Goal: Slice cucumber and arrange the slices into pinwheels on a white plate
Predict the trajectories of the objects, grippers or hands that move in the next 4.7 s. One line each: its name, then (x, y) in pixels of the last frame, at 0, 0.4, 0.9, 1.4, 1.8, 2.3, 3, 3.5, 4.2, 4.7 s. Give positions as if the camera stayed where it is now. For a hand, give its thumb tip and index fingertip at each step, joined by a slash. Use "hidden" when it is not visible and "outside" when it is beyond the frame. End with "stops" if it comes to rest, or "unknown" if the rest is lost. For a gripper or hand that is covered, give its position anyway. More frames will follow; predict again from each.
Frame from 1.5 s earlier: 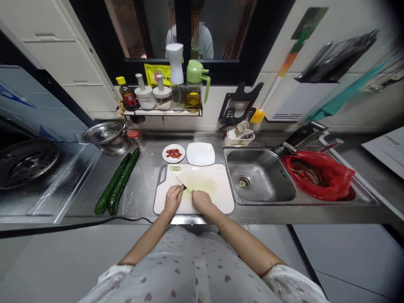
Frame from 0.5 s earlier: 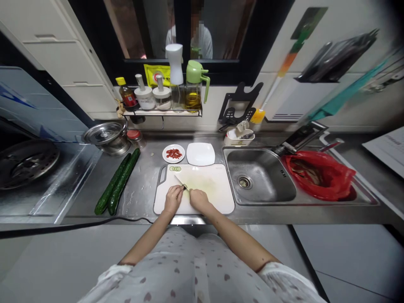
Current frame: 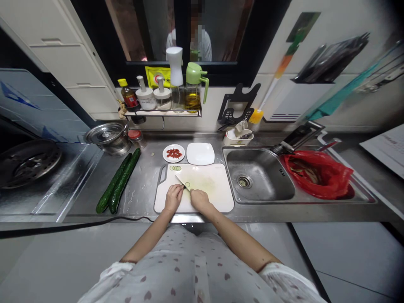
kitchen knife with black handle: (186, 187) (189, 189) (184, 185) (191, 192) (196, 196) (201, 200) (209, 188) stops
thin cucumber slice: (187, 184) (187, 184) (187, 184) (187, 184) (187, 184) (187, 184) (188, 185) (188, 184) (179, 169) (180, 168)
left hand: (182, 189)/(185, 187) (182, 189)/(185, 187) (182, 189)/(185, 186) (182, 189)/(185, 187) (182, 189)/(185, 187) (182, 189)/(184, 187) (188, 186)/(187, 183) (188, 183)/(187, 183) (179, 170)/(180, 169) (178, 168)/(179, 166)
right hand: (195, 196)/(192, 194) (199, 200)/(195, 199) (193, 193)/(190, 192) (201, 201)/(198, 201) (206, 206)/(203, 206) (209, 207)/(208, 208) (214, 197)/(214, 198) stops

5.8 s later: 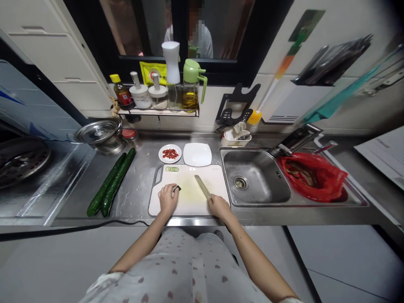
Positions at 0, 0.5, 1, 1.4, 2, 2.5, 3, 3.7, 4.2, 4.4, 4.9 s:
kitchen knife with black handle: (204, 189) (204, 189) (190, 191) (185, 192) stops
right hand: (211, 199)/(210, 200) (210, 199)/(210, 200) (197, 199)/(198, 199) (192, 200)/(193, 200) (191, 200)/(192, 200) (191, 200)/(191, 200) (193, 204)/(192, 203) (190, 200)/(188, 200) stops

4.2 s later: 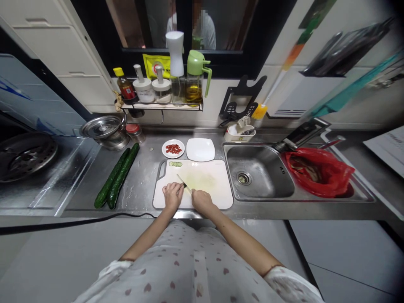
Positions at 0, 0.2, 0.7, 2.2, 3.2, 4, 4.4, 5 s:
kitchen knife with black handle: (187, 187) (186, 184) (187, 185) (183, 181) (185, 185) (190, 189) (192, 190) (197, 189)
left hand: (183, 186)/(184, 185) (183, 186)/(184, 185) (183, 186)/(184, 185) (183, 186)/(184, 185) (183, 186)/(184, 185) (183, 186)/(183, 185) (183, 185)/(183, 184) (181, 176)/(180, 174)
right hand: (196, 196)/(193, 195) (195, 194)/(191, 193) (196, 195)/(192, 194) (189, 189)/(187, 188) (193, 192)/(191, 192) (197, 197)/(196, 197) (200, 199)/(200, 199) (208, 194)/(205, 189)

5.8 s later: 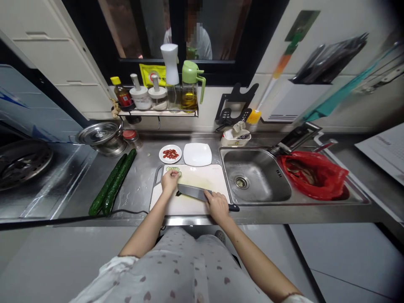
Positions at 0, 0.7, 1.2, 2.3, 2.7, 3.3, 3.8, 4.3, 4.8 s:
kitchen knife with black handle: (196, 194) (200, 194) (200, 192) (194, 188) (188, 190) (185, 192) (185, 193) (188, 197) (184, 192)
left hand: (179, 173)/(178, 173) (176, 168)/(178, 169) (175, 167)/(176, 167) (178, 193)/(179, 191) stops
right hand: (207, 201)/(205, 191) (210, 201)/(208, 192) (210, 201)/(208, 192) (200, 196)/(201, 198) (194, 198)/(196, 199) (192, 199)/(193, 200) (192, 201)/(192, 202) (195, 206)/(195, 206) (192, 201)/(190, 201)

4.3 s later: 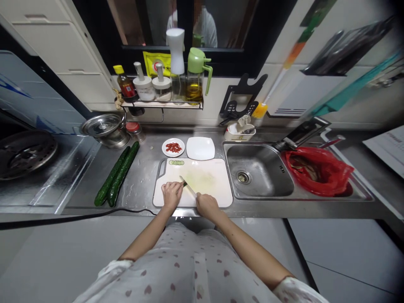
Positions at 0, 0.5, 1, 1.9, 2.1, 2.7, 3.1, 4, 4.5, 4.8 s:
kitchen knife with black handle: (191, 189) (187, 185) (189, 188) (187, 184) (186, 184) (183, 180) (187, 186) (191, 189) (188, 182) (191, 185)
right hand: (198, 199)/(198, 199) (195, 194)/(193, 194) (197, 196)/(195, 196) (193, 194)/(192, 193) (194, 194)/(192, 193) (189, 188)/(187, 187) (195, 196)/(193, 194) (199, 199)/(197, 198) (193, 189)/(193, 190) (197, 193)/(198, 194)

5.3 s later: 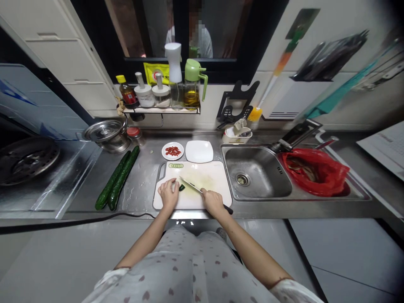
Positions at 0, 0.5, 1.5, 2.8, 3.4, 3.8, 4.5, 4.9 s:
kitchen knife with black handle: (194, 188) (199, 187) (203, 189) (203, 185) (190, 185) (188, 187) (188, 189) (190, 191)
thin cucumber slice: (192, 183) (191, 179) (183, 166) stops
left hand: (177, 183)/(177, 180) (192, 180)/(191, 177) (181, 166)/(182, 165) (176, 172)/(176, 169) (182, 188)/(183, 187) stops
right hand: (203, 194)/(203, 193) (206, 192)/(203, 183) (214, 197)/(212, 188) (213, 193)/(211, 189) (196, 192)/(197, 194) (194, 195)/(195, 197) (196, 197)/(195, 198) (198, 200)/(197, 201)

